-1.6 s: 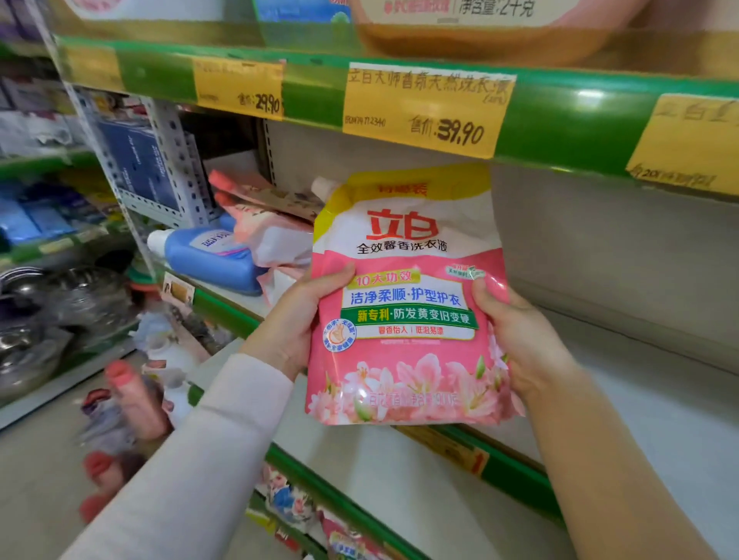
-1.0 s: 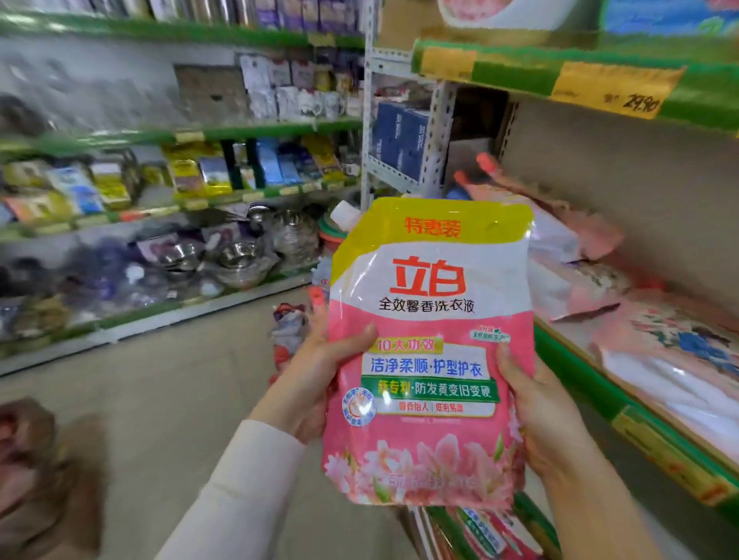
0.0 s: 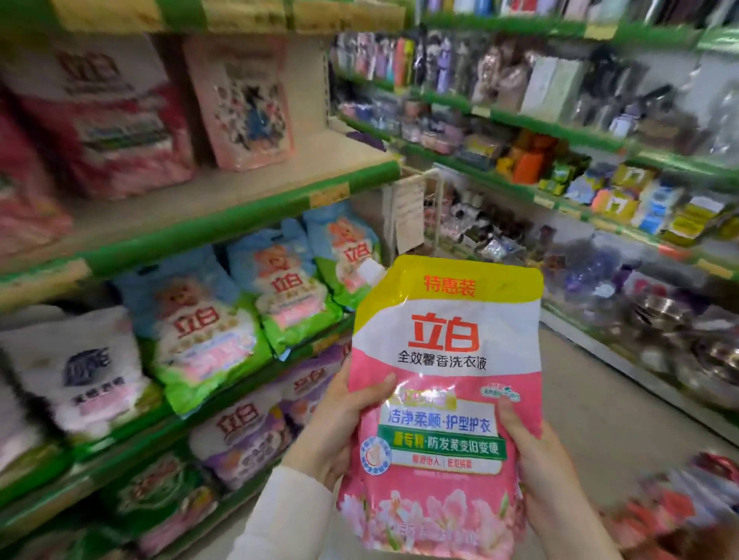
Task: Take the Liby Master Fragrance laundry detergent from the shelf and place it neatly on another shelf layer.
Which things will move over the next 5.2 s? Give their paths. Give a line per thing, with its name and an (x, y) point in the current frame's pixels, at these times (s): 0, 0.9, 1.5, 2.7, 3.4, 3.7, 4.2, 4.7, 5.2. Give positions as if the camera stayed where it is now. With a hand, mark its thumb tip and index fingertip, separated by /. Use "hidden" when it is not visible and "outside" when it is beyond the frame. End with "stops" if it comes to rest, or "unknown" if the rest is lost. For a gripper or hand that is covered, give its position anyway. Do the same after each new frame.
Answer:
pink and white Liby detergent pouch with yellow top: (445, 404) (216, 217) (149, 142) (131, 119) (138, 118) (133, 119) (132, 121) (126, 120) (125, 140)
left hand: (404, 388)/(402, 355) (181, 221)/(173, 207) (107, 134)/(95, 121) (141, 159)/(89, 135) (120, 171)/(87, 145) (125, 171)/(84, 145) (122, 176)/(78, 156) (108, 162)/(77, 159) (197, 230)/(181, 221)
right hand: (491, 403)/(474, 403) (256, 200)/(252, 210) (184, 123)/(185, 130) (176, 117)/(171, 118) (184, 138)/(178, 128) (179, 161)/(173, 146) (177, 161)/(173, 145) (193, 136)/(239, 122) (266, 230)/(311, 224)

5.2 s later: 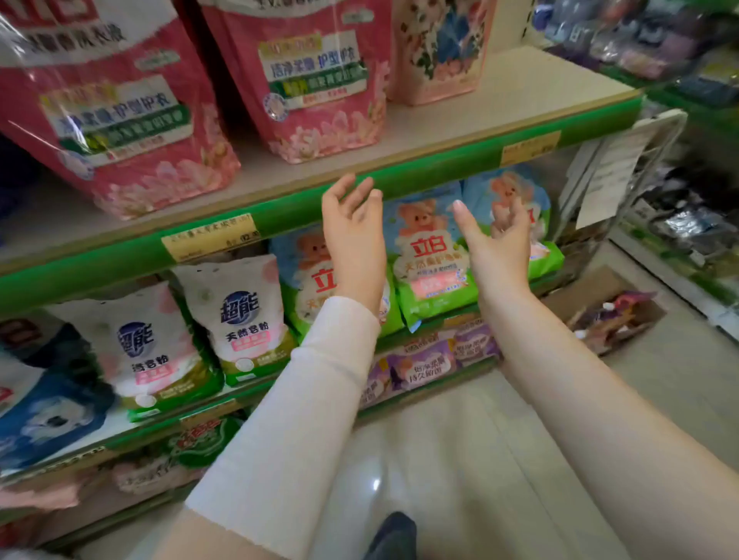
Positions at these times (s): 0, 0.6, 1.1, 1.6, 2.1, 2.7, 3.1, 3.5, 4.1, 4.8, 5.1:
left hand: (374, 195)/(357, 180) (558, 511)/(553, 497) outside outside unknown
right hand: (457, 203)/(510, 196) (600, 553)/outside outside outside unknown

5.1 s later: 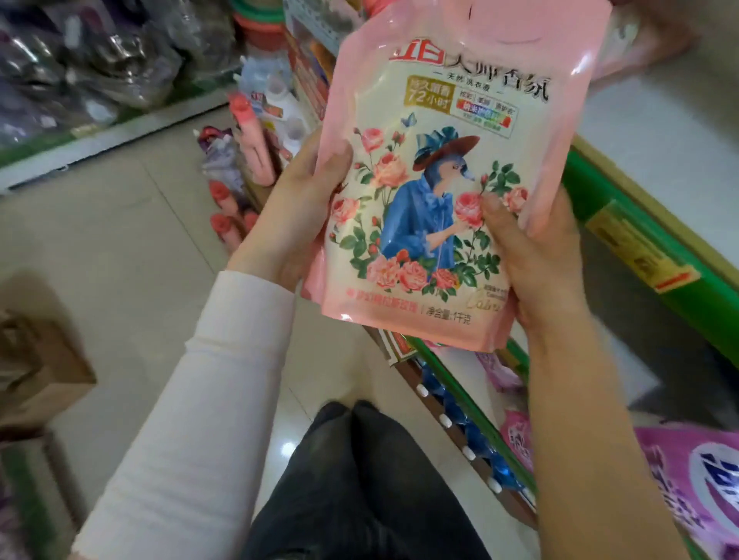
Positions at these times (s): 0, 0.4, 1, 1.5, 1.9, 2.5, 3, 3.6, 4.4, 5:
pale pink Liby Master Fragrance pouch: (445, 173) (268, 221) outside outside outside hidden hidden hidden hidden hidden
left hand: (348, 147)/(361, 124) (175, 240)/(184, 225) outside outside unknown
right hand: (472, 188)/(502, 166) (298, 227)/(306, 212) outside outside outside unknown

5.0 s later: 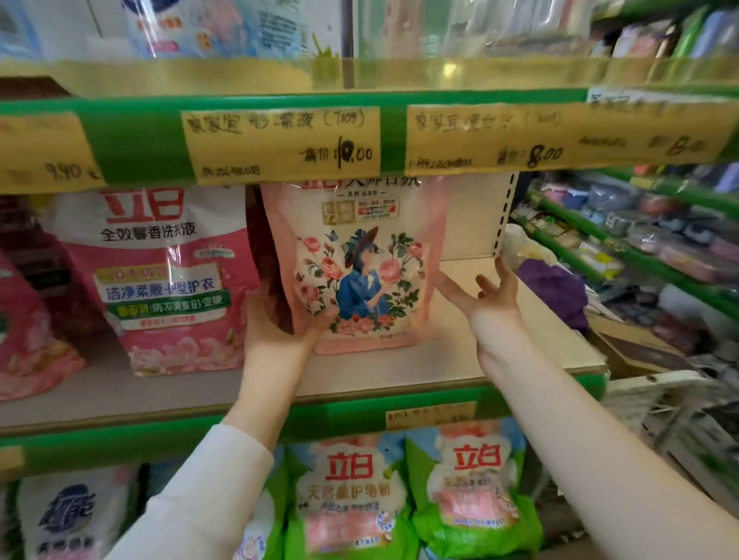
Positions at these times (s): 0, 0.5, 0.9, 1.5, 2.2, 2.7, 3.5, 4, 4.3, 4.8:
left hand: (343, 307)/(283, 276) (363, 371)/(313, 324) outside/(583, 517) unknown
right hand: (430, 271)/(492, 251) (461, 365)/(549, 351) outside unknown

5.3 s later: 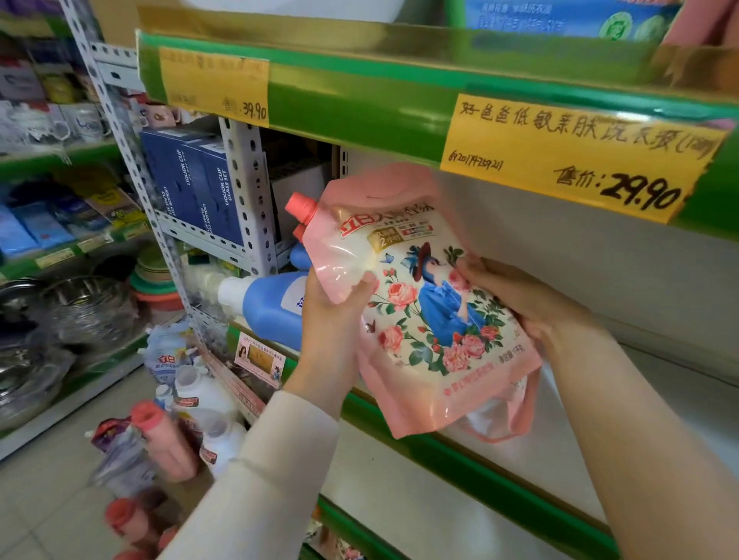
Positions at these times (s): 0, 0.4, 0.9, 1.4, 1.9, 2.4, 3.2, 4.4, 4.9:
pale pink Liby Master Fragrance pouch: (418, 300) (406, 298) (216, 452) outside hidden hidden hidden hidden hidden
left hand: (373, 272)/(353, 256) (342, 289)/(329, 264) (86, 489)/(84, 445) unknown
right hand: (454, 267)/(454, 279) (443, 277)/(446, 281) (261, 405)/(265, 416) outside unknown

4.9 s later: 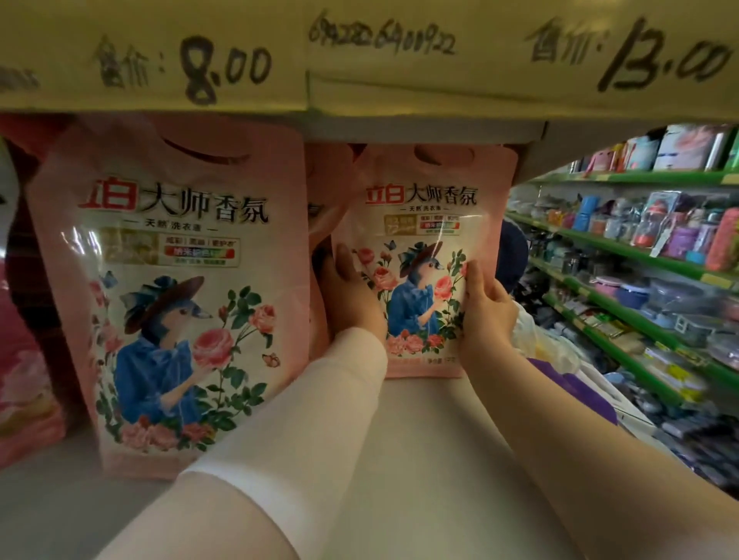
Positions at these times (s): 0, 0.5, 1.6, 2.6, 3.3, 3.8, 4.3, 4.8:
pale pink Liby Master Fragrance pouch: (421, 263) (418, 262) (399, 271) hidden hidden hidden hidden hidden
left hand: (338, 245)/(324, 240) (334, 249)/(322, 247) (406, 336)/(354, 311) outside unknown
right hand: (464, 259)/(457, 267) (478, 259)/(459, 272) (469, 349)/(550, 362) unknown

